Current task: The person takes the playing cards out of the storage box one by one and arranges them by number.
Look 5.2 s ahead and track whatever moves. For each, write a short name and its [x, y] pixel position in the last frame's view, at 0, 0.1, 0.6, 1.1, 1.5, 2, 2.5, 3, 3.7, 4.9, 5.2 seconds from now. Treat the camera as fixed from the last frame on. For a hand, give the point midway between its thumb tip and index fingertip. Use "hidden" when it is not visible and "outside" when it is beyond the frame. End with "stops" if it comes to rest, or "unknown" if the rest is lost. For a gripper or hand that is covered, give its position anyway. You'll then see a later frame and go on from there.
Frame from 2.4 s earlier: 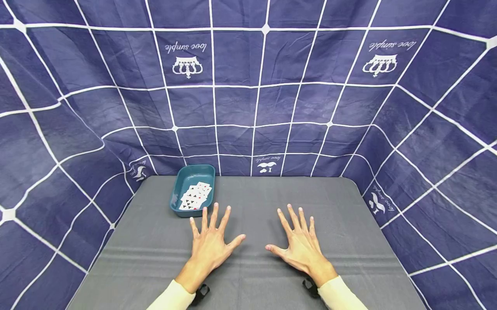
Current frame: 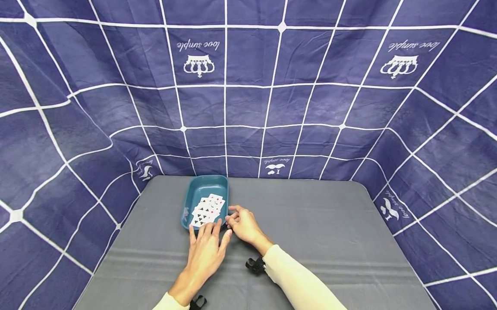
teal plastic storage box: [206, 201] [205, 202] [213, 210] [227, 221] [239, 226] [248, 228] stops
seven of clubs card: [200, 218] [200, 218] [211, 226] [222, 238] [232, 242] [241, 244] [241, 245] [241, 245] [241, 245] [239, 244] [239, 241]
left hand: [222, 229] [221, 229] [212, 227] [212, 232] [223, 238] [232, 241] stops
right hand: [223, 216] [223, 216] [231, 227] [245, 240] [257, 246] [268, 247] [264, 224] [238, 229] [234, 250] [235, 249] [234, 242]

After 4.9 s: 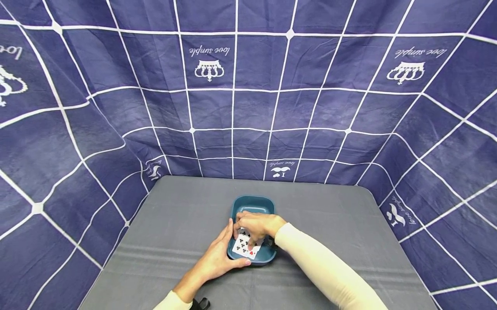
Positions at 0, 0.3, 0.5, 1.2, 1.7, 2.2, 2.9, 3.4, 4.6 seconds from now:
seven of clubs card: [244, 244] [244, 241] [244, 233] [257, 218] [279, 209] [293, 217] [295, 226] [295, 225] [291, 219]
right hand: [240, 249] [239, 242] [237, 234] [248, 214] [274, 204] [291, 212] [294, 224] [292, 227] [288, 218]

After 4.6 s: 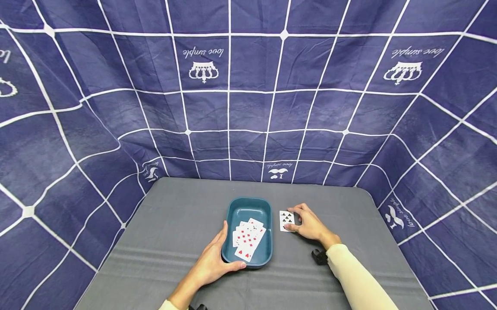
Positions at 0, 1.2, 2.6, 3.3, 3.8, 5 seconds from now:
eight of diamonds card: [246, 239] [246, 239] [245, 239] [245, 237] [255, 227] [279, 228]
right hand: [285, 220] [262, 216] [239, 249] [239, 243] [247, 231] [276, 237]

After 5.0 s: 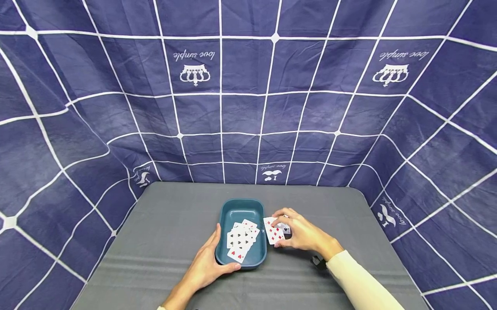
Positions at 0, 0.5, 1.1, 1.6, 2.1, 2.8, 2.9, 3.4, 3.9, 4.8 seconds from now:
eight of diamonds card: [274, 231] [284, 240] [288, 254] [286, 254] stops
right hand: [272, 240] [281, 250] [283, 265] [281, 265] [281, 264] [278, 251] [275, 248] [254, 237] [237, 235] [230, 246]

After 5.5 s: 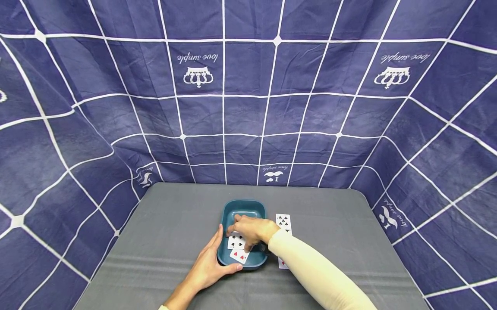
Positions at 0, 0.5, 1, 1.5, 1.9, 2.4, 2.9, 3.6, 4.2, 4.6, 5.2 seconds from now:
six of spades card: [239, 242] [239, 240] [239, 239] [238, 237] [238, 232] [244, 219] [252, 210] [263, 203] [277, 198] stops
right hand: [232, 249] [232, 247] [232, 246] [231, 245] [232, 238] [236, 221] [243, 211] [257, 206] [271, 200] stops

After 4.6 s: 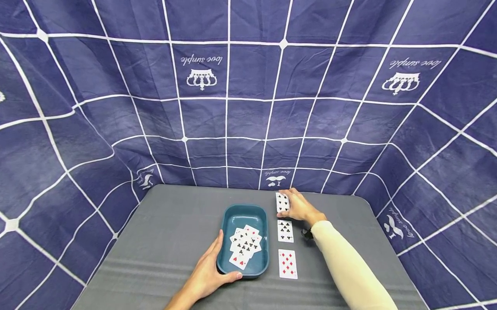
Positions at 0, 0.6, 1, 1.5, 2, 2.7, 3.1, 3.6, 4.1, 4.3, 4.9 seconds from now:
right hand: [277, 205] [277, 207] [276, 208] [277, 208] [277, 208] [279, 201] [275, 202] [261, 209] [246, 228] [243, 238] [238, 255]

